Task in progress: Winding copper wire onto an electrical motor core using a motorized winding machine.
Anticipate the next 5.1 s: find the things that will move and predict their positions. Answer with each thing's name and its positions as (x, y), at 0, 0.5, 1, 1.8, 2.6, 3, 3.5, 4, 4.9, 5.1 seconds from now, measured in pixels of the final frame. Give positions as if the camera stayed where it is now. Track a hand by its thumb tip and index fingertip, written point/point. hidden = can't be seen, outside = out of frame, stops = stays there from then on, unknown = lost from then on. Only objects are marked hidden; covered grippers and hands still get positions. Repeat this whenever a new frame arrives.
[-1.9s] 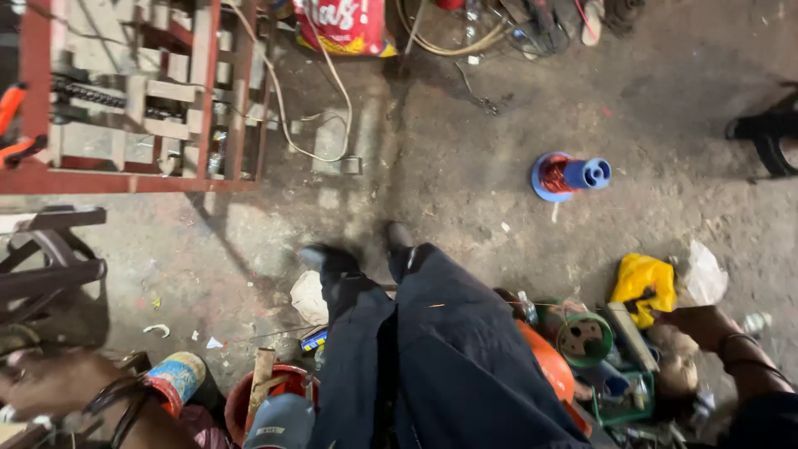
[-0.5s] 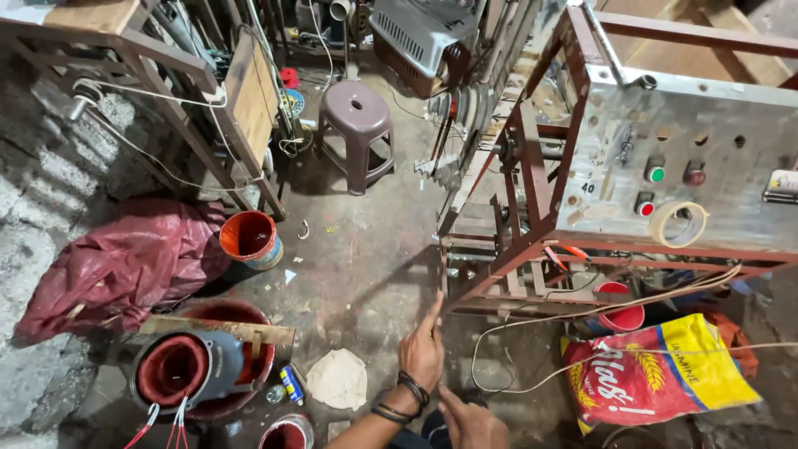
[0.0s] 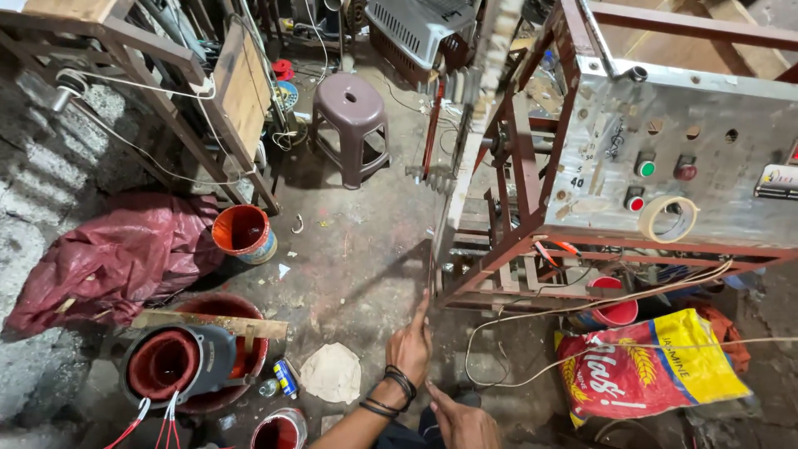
thin copper wire: (428, 287) (432, 277) (431, 274) (430, 268) (428, 270) (428, 271) (432, 269) (430, 270) (427, 262) (429, 268)
left hand: (426, 324)/(426, 291) (431, 312)/(428, 279) (434, 309)/(427, 278) (427, 308)/(425, 270) (429, 308)/(425, 272) (429, 305)/(425, 272) (434, 304)/(428, 274) (430, 306)/(426, 276) (428, 297)/(424, 266) (430, 299)/(425, 269)
right hand: (434, 407)/(429, 382) (444, 404)/(437, 378) (451, 397)/(443, 371) (449, 392)/(440, 367) stops

